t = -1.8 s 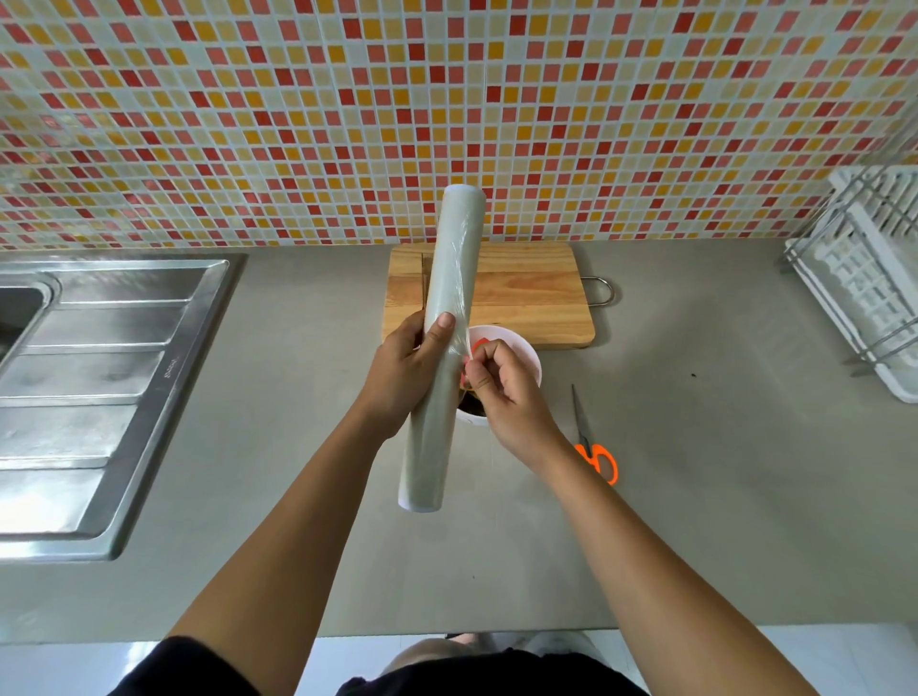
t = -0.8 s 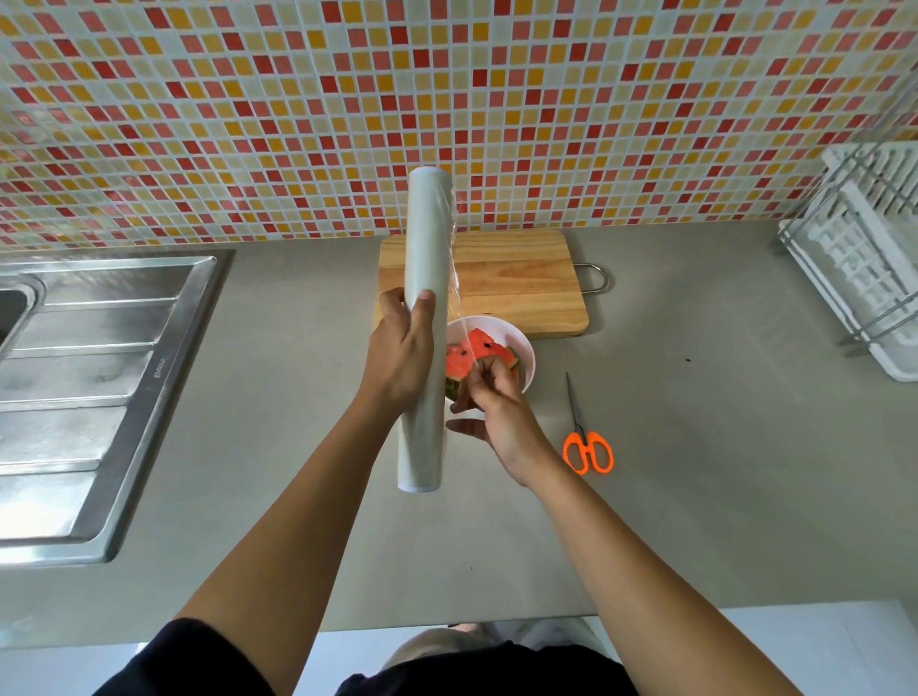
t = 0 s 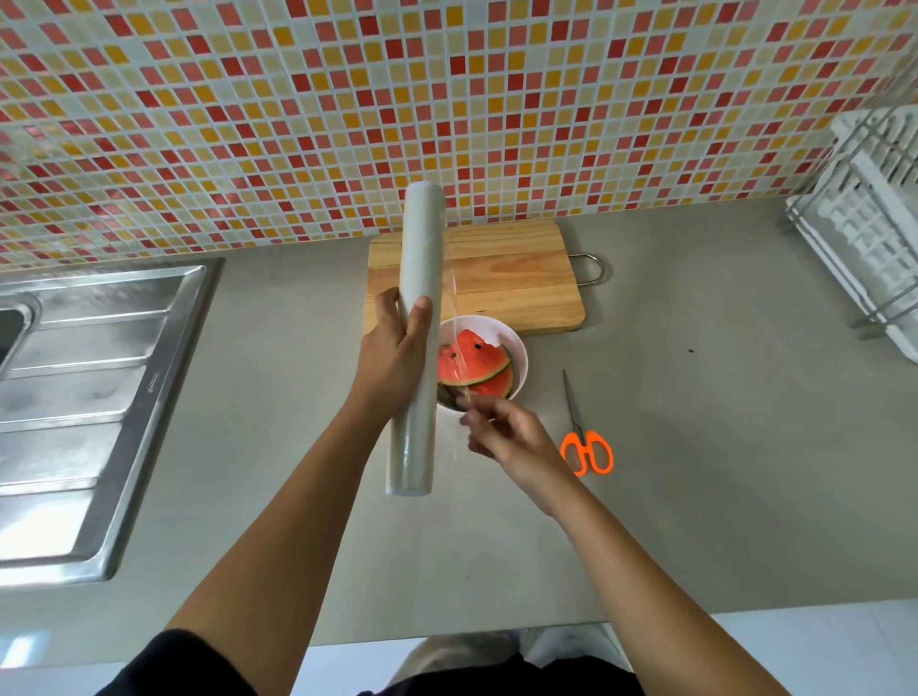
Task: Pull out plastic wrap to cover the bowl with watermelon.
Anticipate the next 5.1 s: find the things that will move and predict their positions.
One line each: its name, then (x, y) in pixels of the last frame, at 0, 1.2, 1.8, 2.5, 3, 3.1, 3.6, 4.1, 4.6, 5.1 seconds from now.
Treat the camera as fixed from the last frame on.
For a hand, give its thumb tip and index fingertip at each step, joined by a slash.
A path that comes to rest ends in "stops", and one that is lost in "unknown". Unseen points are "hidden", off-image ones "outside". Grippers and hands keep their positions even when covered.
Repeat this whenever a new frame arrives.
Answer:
roll of plastic wrap: (417, 337) (478, 362) (452, 364) (432, 359) (421, 363) (410, 361) (402, 373) (390, 383) (394, 393) (395, 394)
left hand: (426, 296)/(409, 287) (492, 335)/(465, 336) (475, 335)/(432, 344) (455, 330)/(412, 346) (433, 334)/(403, 351) (429, 335)/(393, 356) (404, 348)/(392, 379) (400, 357)/(379, 385) (395, 378)/(390, 402) (397, 380)/(390, 401)
right hand: (467, 398)/(452, 400) (541, 343)/(530, 361) (533, 342)/(524, 362) (529, 341)/(520, 360) (528, 342)/(521, 363) (529, 342)/(521, 362) (530, 346)/(523, 368) (529, 347)/(523, 367) (523, 347)/(516, 362) (541, 358)/(531, 359)

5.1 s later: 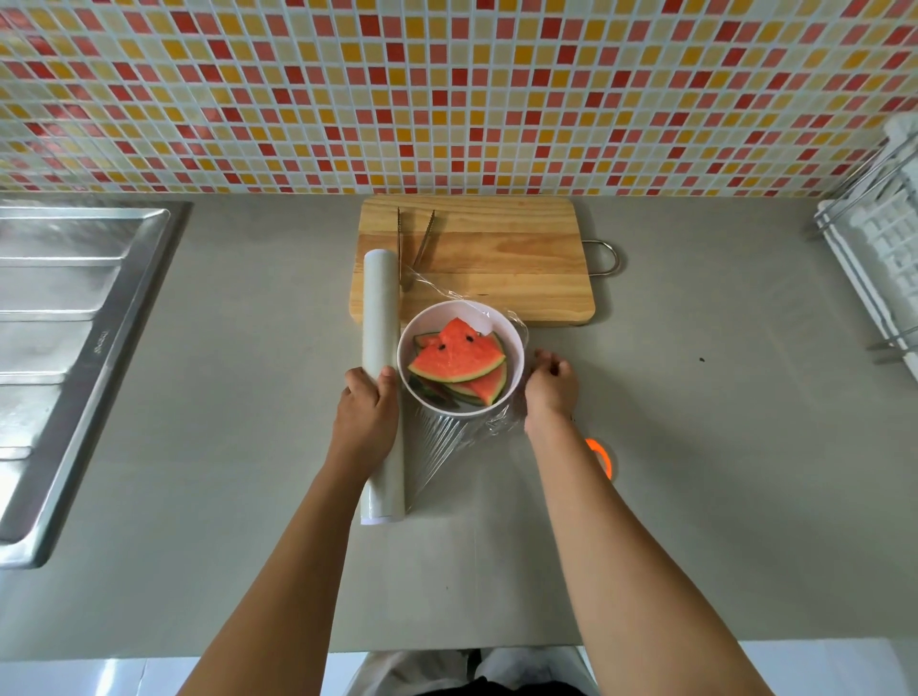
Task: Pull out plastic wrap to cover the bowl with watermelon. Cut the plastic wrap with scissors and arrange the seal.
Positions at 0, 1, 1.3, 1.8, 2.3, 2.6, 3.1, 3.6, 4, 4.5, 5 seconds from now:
roll of plastic wrap: (382, 382) (378, 375) (367, 374) (354, 371) (347, 374) (348, 376) (346, 376) (344, 375) (344, 373) (349, 383) (350, 385)
orange-handled scissors: (597, 451) (597, 451) (597, 451) (597, 451) (597, 451) (597, 451) (577, 430) (536, 366) (432, 435) (420, 513) (387, 541)
left hand: (385, 368)/(376, 389) (382, 362)/(372, 380) (371, 358)/(355, 380) (357, 366)/(344, 392) (346, 375)/(335, 390) (343, 385)/(339, 397) (341, 383)/(337, 398) (340, 382)/(336, 399) (348, 385)/(336, 394) (350, 390)/(339, 396) (358, 440)/(335, 444)
right hand: (544, 354)/(533, 354) (532, 321)/(520, 316) (526, 327)/(507, 337) (528, 326)/(510, 339) (530, 326)/(508, 342) (565, 346)/(551, 343) (574, 456)/(591, 432) (523, 391)/(533, 353) (412, 465)/(413, 427) (400, 545)/(405, 499) (369, 574)/(378, 524)

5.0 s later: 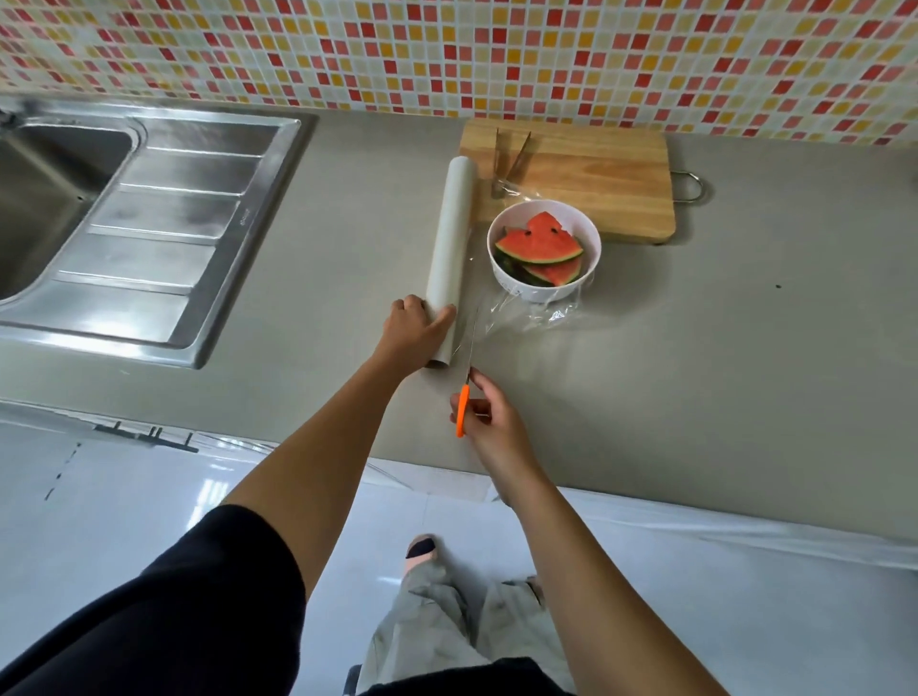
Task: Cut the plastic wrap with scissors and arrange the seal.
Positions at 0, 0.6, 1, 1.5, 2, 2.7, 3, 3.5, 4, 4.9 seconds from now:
roll of plastic wrap: (446, 261) (443, 243) (442, 239) (443, 241) (443, 242) (443, 243) (443, 244) (444, 245) (445, 249) (444, 258)
orange-handled scissors: (468, 382) (427, 403) (413, 416) (412, 412) (420, 360) (427, 345) (430, 335) (433, 319) (437, 292) (441, 254)
left hand: (448, 307)/(425, 315) (435, 289)/(424, 303) (435, 287)/(422, 301) (435, 287)/(422, 300) (436, 287)/(423, 301) (436, 289)/(424, 304) (435, 289)/(424, 303) (435, 292)/(426, 305) (435, 295)/(428, 310) (433, 304)/(427, 317)
right hand: (453, 397)/(461, 367) (419, 420)/(422, 409) (407, 433)/(403, 424) (409, 425)/(408, 425) (417, 376)/(411, 392) (429, 359)/(418, 367) (431, 347)/(420, 358) (435, 331)/(421, 344) (439, 308)/(428, 319) (447, 278)/(441, 295)

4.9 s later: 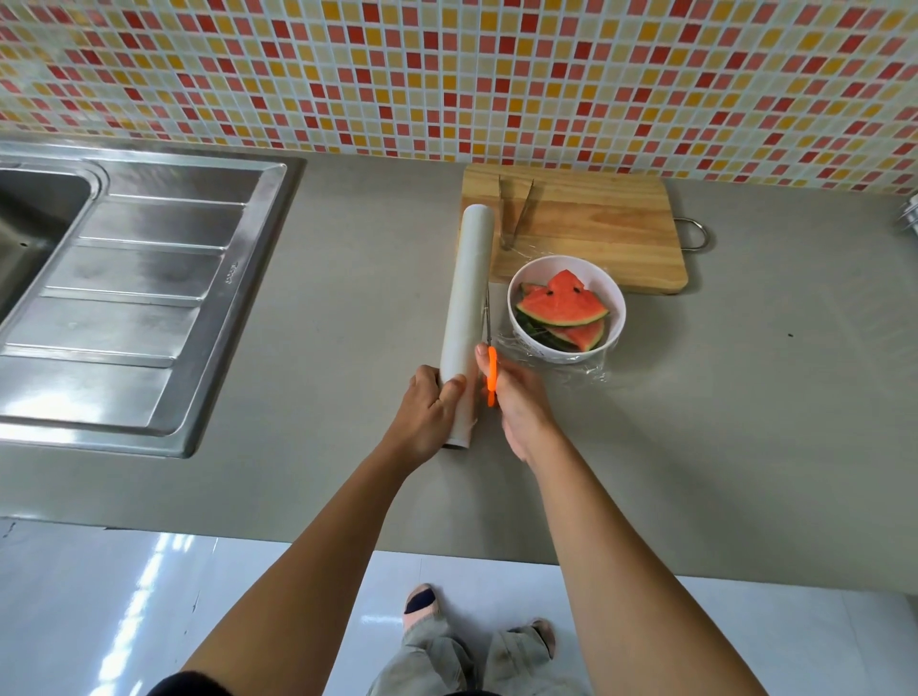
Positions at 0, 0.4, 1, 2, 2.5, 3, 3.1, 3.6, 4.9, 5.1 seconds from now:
roll of plastic wrap: (465, 323) (465, 322) (461, 329) (448, 315) (443, 315) (440, 309) (439, 307) (438, 313) (362, 311) (356, 307)
orange-handled scissors: (491, 344) (489, 328) (490, 305) (492, 276) (489, 280) (485, 262) (487, 262) (488, 259) (432, 284) (421, 320)
left hand: (455, 373)/(447, 386) (452, 371)/(444, 382) (443, 379)/(437, 386) (416, 363)/(415, 371) (418, 357)/(414, 372) (405, 351)/(409, 362) (405, 350)/(410, 362) (409, 353)/(407, 365) (344, 352)/(333, 366) (354, 347)/(335, 360)
right hand: (472, 348)/(468, 369) (472, 326)/(471, 346) (470, 302)/(461, 307) (478, 259)/(467, 277) (472, 267)/(461, 273) (471, 246)/(460, 260) (472, 246)/(462, 258) (474, 241)/(465, 262) (410, 283)/(423, 311) (409, 323)/(425, 333)

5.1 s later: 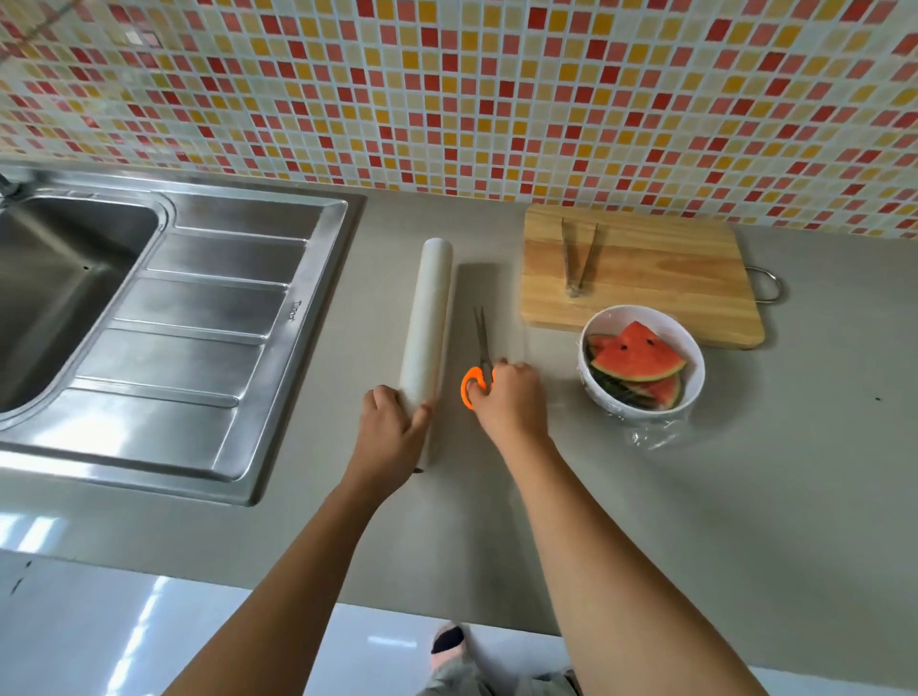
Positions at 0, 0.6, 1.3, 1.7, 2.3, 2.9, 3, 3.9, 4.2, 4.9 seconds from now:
roll of plastic wrap: (423, 353) (414, 367) (402, 370) stops
orange-handled scissors: (483, 366) (476, 399) (469, 399) stops
pale pink bowl of watermelon slices: (640, 362) (640, 362) (640, 362) (629, 363) (633, 361) (631, 363) (630, 363) (626, 379) (625, 381) (635, 379)
left hand: (426, 399)/(405, 410) (416, 417)/(381, 414) (562, 320)/(549, 338) (576, 308)/(590, 340) (569, 298)/(578, 322) (566, 297)/(577, 315) (566, 299)/(574, 318) (580, 340)/(580, 353) (569, 352)/(568, 341) (542, 330)/(559, 312)
right hand: (479, 374)/(493, 384) (476, 407)/(483, 413) (717, 308)/(703, 322) (693, 310)/(673, 330) (665, 309)/(671, 316) (648, 300)/(640, 318) (646, 301)/(635, 313) (656, 323)/(646, 321) (662, 331)/(649, 331) (752, 290)/(709, 289)

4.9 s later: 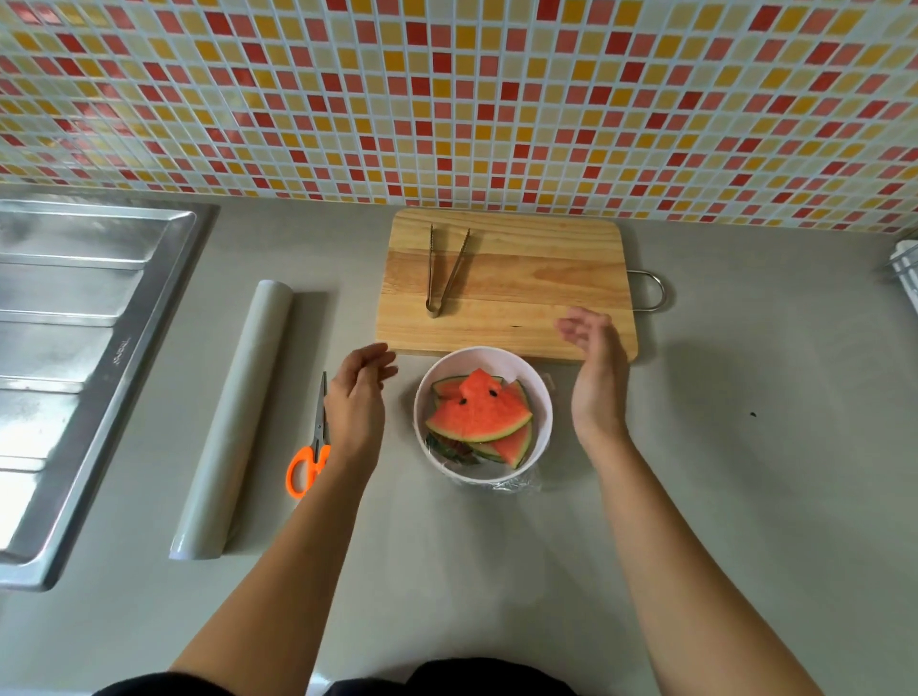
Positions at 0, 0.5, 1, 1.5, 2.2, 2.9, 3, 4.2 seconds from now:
left hand: (377, 366)/(397, 343) (412, 340)/(452, 337) (395, 351)/(448, 347) (393, 341)/(447, 348) (425, 324)/(474, 359) (418, 324)/(472, 362) (407, 323)/(460, 352) (407, 350)/(442, 345)
right hand: (588, 318)/(552, 313) (548, 327)/(482, 339) (586, 355)/(519, 339) (603, 346)/(548, 343) (551, 332)/(510, 365) (519, 312)/(497, 387) (557, 317)/(515, 374) (571, 437)/(570, 411)

